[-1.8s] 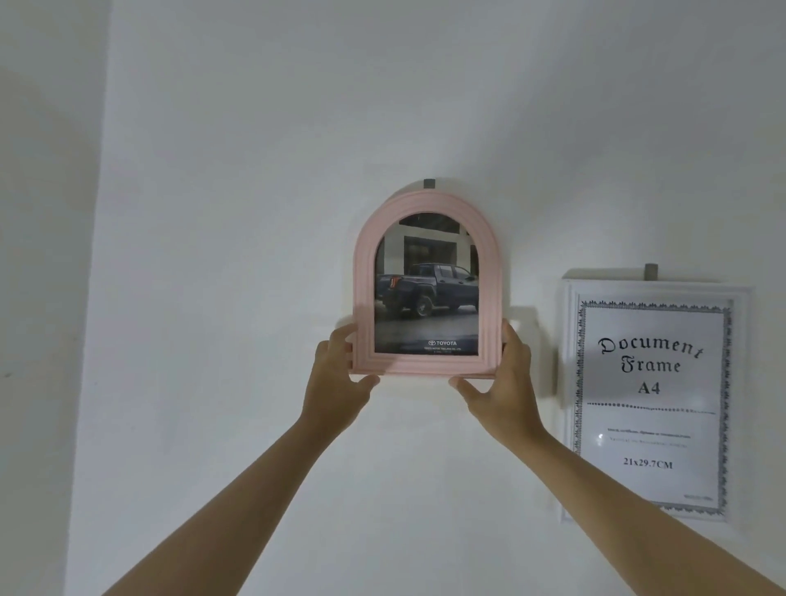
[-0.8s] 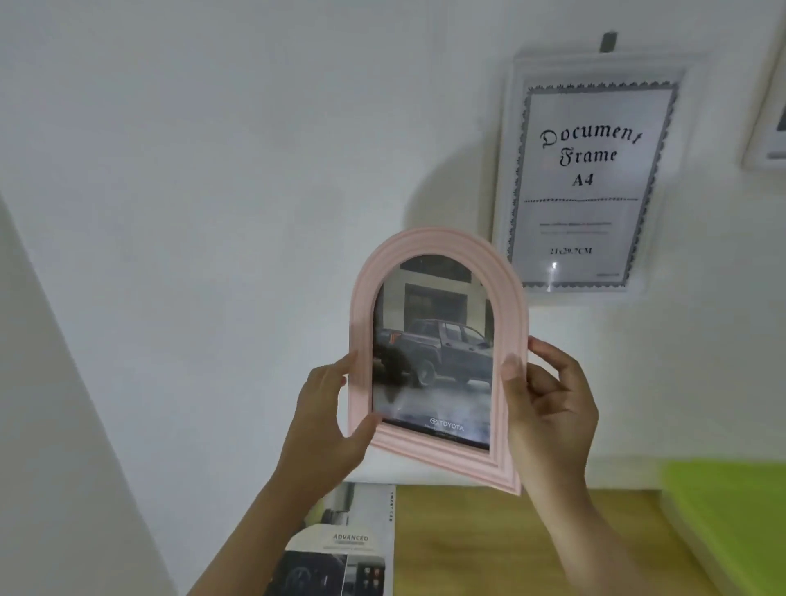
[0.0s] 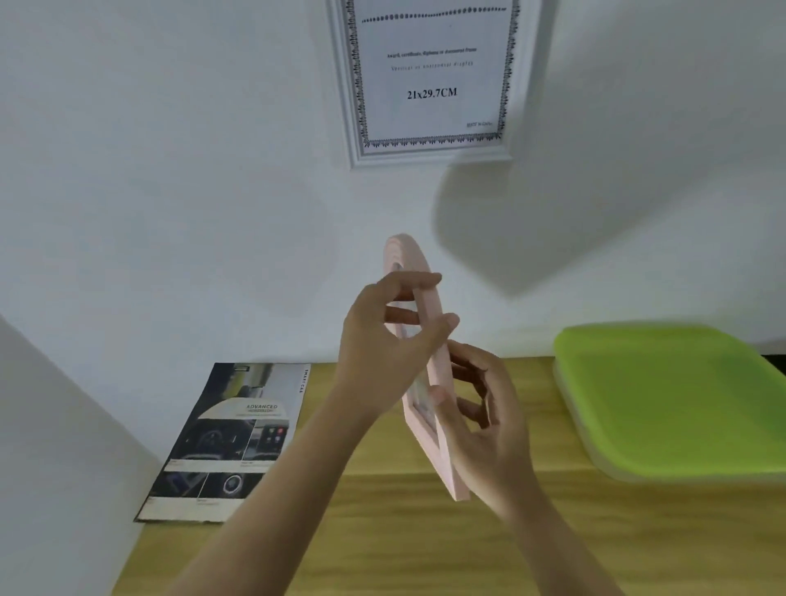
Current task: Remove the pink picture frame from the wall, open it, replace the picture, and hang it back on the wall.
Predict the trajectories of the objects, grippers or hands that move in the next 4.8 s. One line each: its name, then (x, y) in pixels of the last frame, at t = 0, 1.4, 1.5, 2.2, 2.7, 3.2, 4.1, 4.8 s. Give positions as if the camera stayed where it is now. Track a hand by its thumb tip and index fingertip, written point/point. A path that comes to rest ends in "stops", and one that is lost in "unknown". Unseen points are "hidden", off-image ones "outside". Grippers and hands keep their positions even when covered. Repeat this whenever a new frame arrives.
pink arched picture frame: (427, 366) (421, 465) (421, 465) (418, 471) (421, 471) (422, 477) hidden hidden
brown arched backing board: hidden (418, 468) (418, 469) (417, 474) (420, 478) (420, 469) (420, 467) (360, 442)
left hand: (454, 315)/(443, 279) (401, 542)/(358, 489) (400, 542)/(358, 488) (404, 543)/(360, 489) (401, 542)/(361, 491) (398, 545)/(354, 490) (398, 546)/(356, 507) (334, 516)/(294, 484)
right hand: (430, 383)/(443, 348) (448, 483)/(471, 444) (447, 486)/(470, 447) (410, 420)/(418, 393) (406, 426)/(412, 399) (413, 413)/(413, 385) (473, 527)/(482, 475) (410, 494)/(423, 444)

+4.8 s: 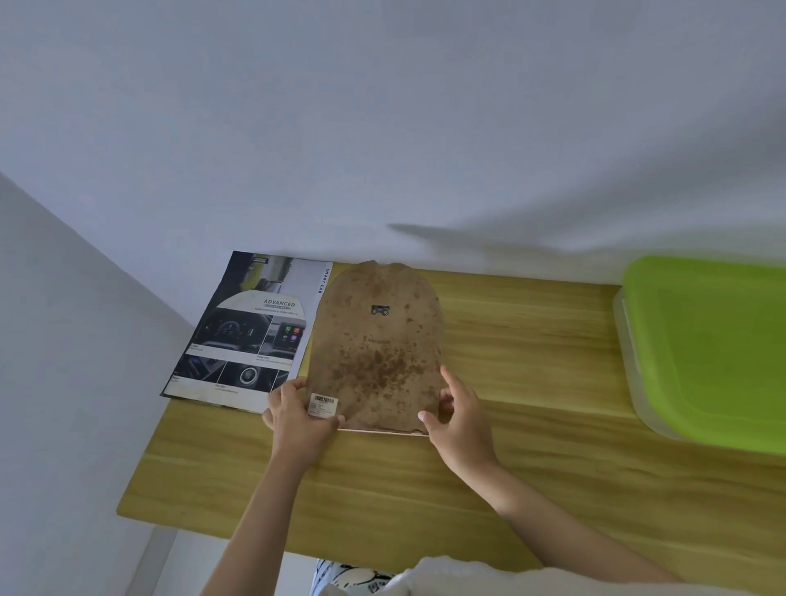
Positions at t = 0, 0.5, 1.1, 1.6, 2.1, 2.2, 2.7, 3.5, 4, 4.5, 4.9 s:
brown arched backing board: (375, 350) (496, 363) (528, 376) stops
arched dark pickup picture with pale back: hidden (377, 361) (377, 361) (377, 361) (375, 359) (375, 357) (371, 357) (364, 352) (376, 349) (520, 477) (745, 589)
left hand: (342, 417)/(305, 381) (457, 426)/(435, 390) (483, 432)/(468, 394) (393, 395)/(387, 371) (342, 394)/(325, 355) (342, 395)/(322, 357) (341, 394)/(320, 357) (341, 394)/(320, 357) (333, 382)/(322, 351) (448, 489)/(453, 452) (617, 579)/(612, 539)
right hand: (421, 410)/(442, 364) (525, 418)/(569, 377) (561, 438)/(585, 420) (490, 400)/(507, 383) (411, 342)/(431, 321) (408, 342)/(430, 322) (400, 344)/(426, 322) (414, 380)/(431, 346) (440, 388)/(452, 353) (582, 509)/(589, 489) outside

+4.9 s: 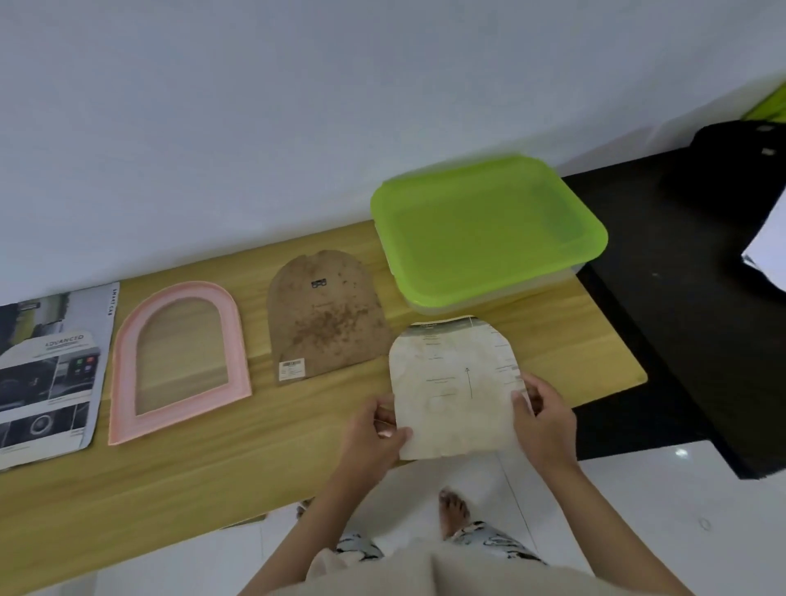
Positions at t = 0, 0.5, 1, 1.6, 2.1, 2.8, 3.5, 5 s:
arched dark pickup picture with pale back: (456, 388) (477, 368) (481, 372) (493, 365) stops
arched silver truck picture with dashboard-print back: (37, 394) (37, 394) (37, 394) (37, 394) (37, 394) (37, 406) (45, 374) (190, 359)
left hand: (408, 432)/(400, 406) (447, 413)/(433, 389) (444, 416)/(436, 400) (159, 444)/(150, 429) outside outside outside (128, 423)/(116, 404)
right hand: (518, 390)/(514, 373) (535, 368)/(539, 349) (521, 365)/(524, 344) (209, 382)/(203, 365) (40, 372)/(55, 348) (58, 374)/(80, 331) (89, 300)/(84, 284) (211, 300)/(218, 290)

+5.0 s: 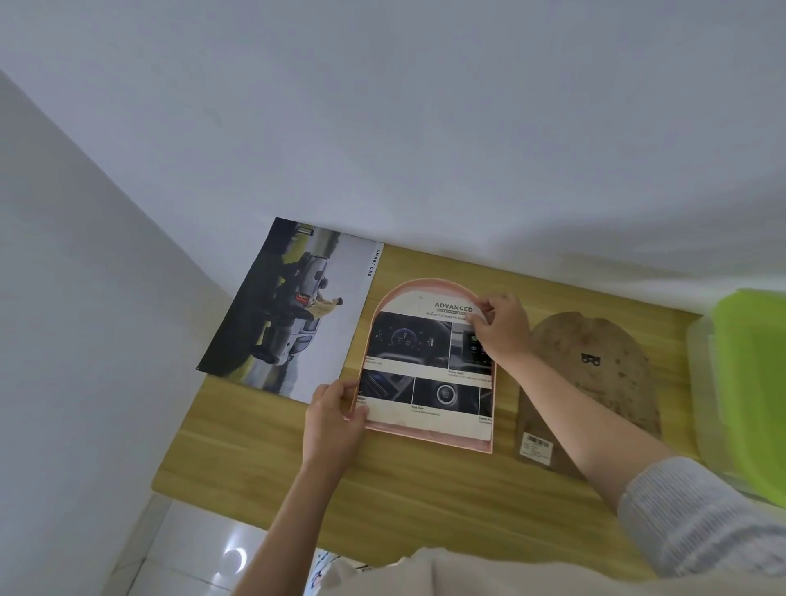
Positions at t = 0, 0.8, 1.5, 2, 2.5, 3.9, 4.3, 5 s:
brown arched backing board: (592, 393) (592, 393) (582, 398) (579, 399) (462, 366) (431, 360) stops
left hand: (363, 404)/(358, 378) (388, 392)/(383, 371) (559, 462)/(535, 419) (532, 452)/(512, 406) (409, 416)/(396, 373) (366, 396)/(370, 364) (393, 414)/(371, 360) (394, 412)/(374, 346)
right hand: (468, 313)/(475, 302) (512, 350)/(521, 329) (635, 443)/(660, 420) (646, 432)/(671, 420) (516, 395)/(547, 374) (464, 416)/(492, 372) (438, 423)/(497, 365) (445, 335)/(478, 295)

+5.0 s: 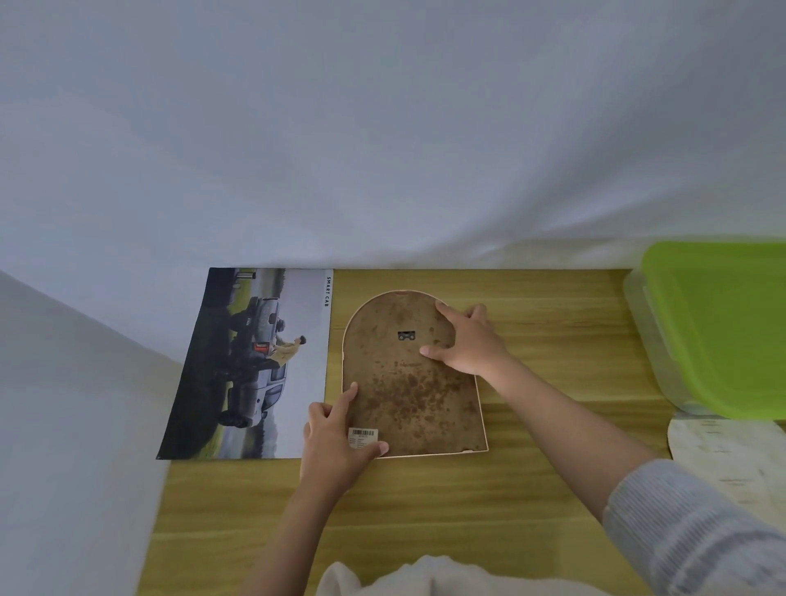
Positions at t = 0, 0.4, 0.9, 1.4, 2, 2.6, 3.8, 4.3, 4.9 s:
pink arched picture frame: (410, 375) (410, 375) (412, 380) (419, 360) (425, 327) (389, 251) hidden hidden hidden
brown arched backing board: (410, 375) (411, 375) (412, 380) (420, 359) hidden hidden hidden hidden hidden
arched silver truck picture with dashboard-print back: hidden hidden hidden hidden (410, 290) (382, 230) hidden hidden hidden
left hand: (389, 439)/(351, 377) (389, 437)/(351, 378) (386, 442)/(349, 388) (360, 424)/(360, 375) (445, 434)/(438, 382) (278, 337)/(267, 290) unknown
right hand: (418, 347)/(439, 299) (423, 370)/(443, 326) (432, 425)/(446, 392) (450, 395)/(462, 369) (427, 323)/(462, 258) (500, 244)/(528, 182) unknown

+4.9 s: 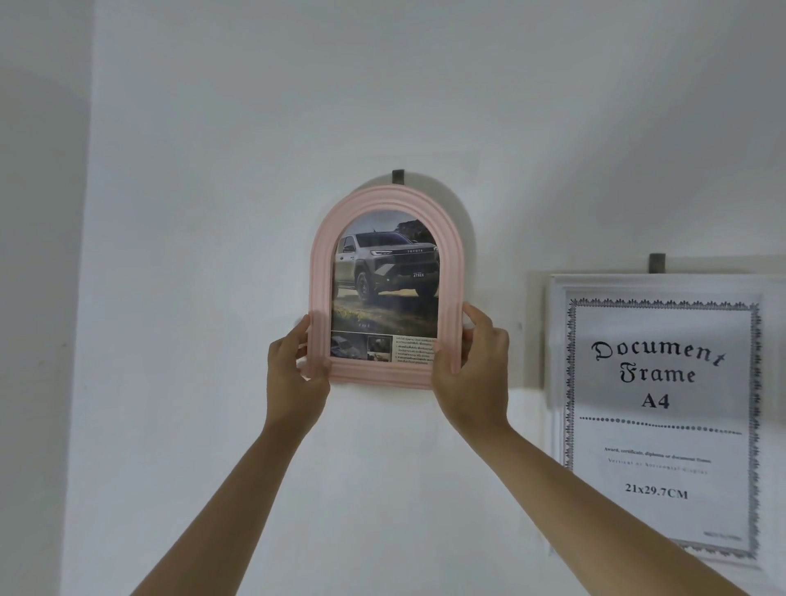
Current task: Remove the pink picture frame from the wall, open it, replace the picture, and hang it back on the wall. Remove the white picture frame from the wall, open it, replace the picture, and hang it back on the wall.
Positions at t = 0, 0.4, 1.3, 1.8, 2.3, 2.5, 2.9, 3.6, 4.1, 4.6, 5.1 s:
white A4 document frame: (661, 420) (661, 420) (611, 403) (630, 384) outside outside outside outside outside outside outside
left hand: (321, 362)/(309, 313) (354, 355)/(315, 316) (569, 486)/(560, 422) (591, 475)/(601, 409) outside outside outside outside outside unknown
right hand: (440, 342)/(465, 301) (456, 365)/(482, 313) (741, 502)/outside outside outside outside outside outside outside outside outside

